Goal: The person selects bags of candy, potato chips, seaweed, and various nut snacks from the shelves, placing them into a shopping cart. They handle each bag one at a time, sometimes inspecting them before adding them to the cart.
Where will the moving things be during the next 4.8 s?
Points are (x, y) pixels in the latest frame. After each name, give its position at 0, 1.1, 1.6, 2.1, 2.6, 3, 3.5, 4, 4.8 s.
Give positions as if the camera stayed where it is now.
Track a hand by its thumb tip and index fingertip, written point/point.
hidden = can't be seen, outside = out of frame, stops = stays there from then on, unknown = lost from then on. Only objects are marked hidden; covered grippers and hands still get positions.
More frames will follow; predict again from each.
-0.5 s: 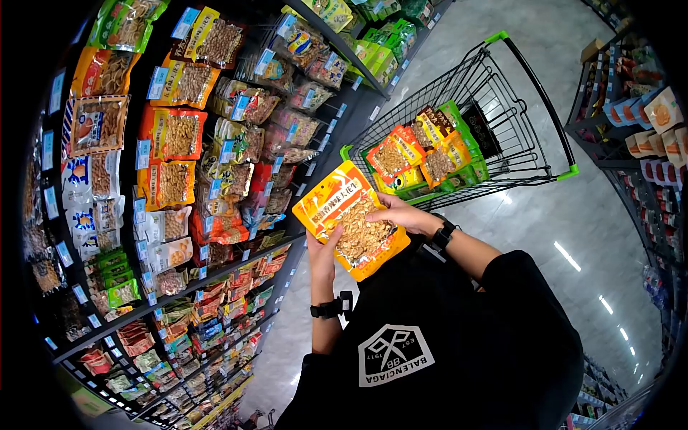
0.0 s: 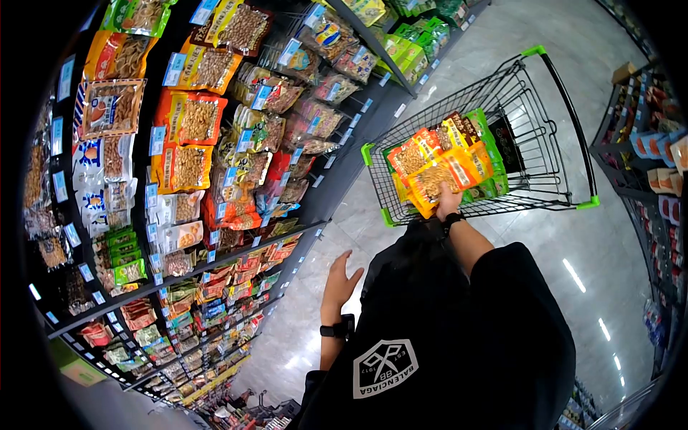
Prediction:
orange-yellow spicy peanut bag: (446, 177) (423, 187) stops
black wire shopping cart with green corners: (478, 150) (443, 166) (421, 194) (423, 193) (427, 195) (418, 202) (405, 216) (417, 210) (417, 210)
white peanut bag with clear window: (179, 207) (179, 207) (179, 207) (177, 208) (175, 206) (177, 206) (188, 241) (269, 271) (294, 262)
left hand: (361, 266)/(347, 247) (305, 284)/(301, 270) (254, 267)/(239, 258) (182, 220)/(173, 224) (173, 214)/(166, 220) (177, 211)/(173, 208) (193, 249)/(189, 238) (269, 274)/(274, 259) (296, 254)/(299, 243)
right hand: (442, 179)/(452, 178) (387, 237)/(391, 221) (355, 245)/(361, 233) (400, 257)/(405, 250) (420, 263)/(424, 258) (408, 265)/(414, 258) (366, 253)/(367, 248) (283, 258)/(287, 248) (302, 259)/(318, 234)

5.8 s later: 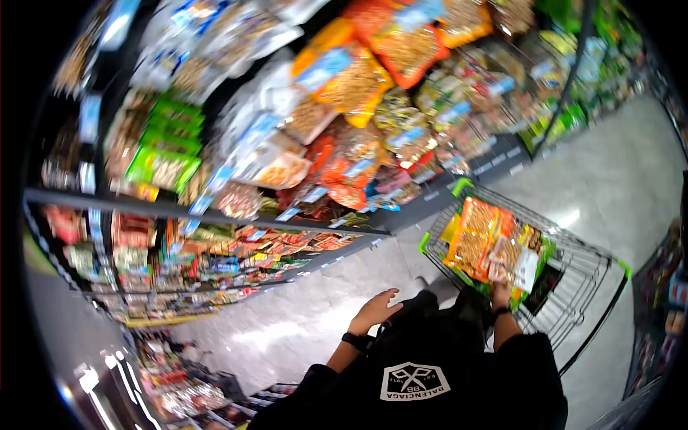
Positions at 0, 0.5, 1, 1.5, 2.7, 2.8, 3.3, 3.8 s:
black wire shopping cart with green corners: (521, 267) (510, 268) (503, 274) (482, 268) (467, 276) (467, 276) (467, 276) (498, 264)
white bag picturing a bowl of coated peanuts: (271, 164) (271, 164) (274, 158) (277, 159) (375, 289) (381, 284) (470, 251) (471, 232)
left hand: (400, 301)/(396, 286) (311, 238)/(298, 221) (277, 175)/(262, 165) (271, 172)/(271, 161) (363, 275)/(369, 270) (369, 271)/(375, 264) (338, 286)/(336, 274) (341, 305)/(341, 301)
right hand: (498, 276)/(494, 279) (461, 294)/(467, 290) (465, 292)/(468, 287) (460, 271)/(464, 266) (386, 275)/(389, 267) (396, 270)/(399, 264) (480, 250)/(483, 248) (484, 271)/(485, 269)

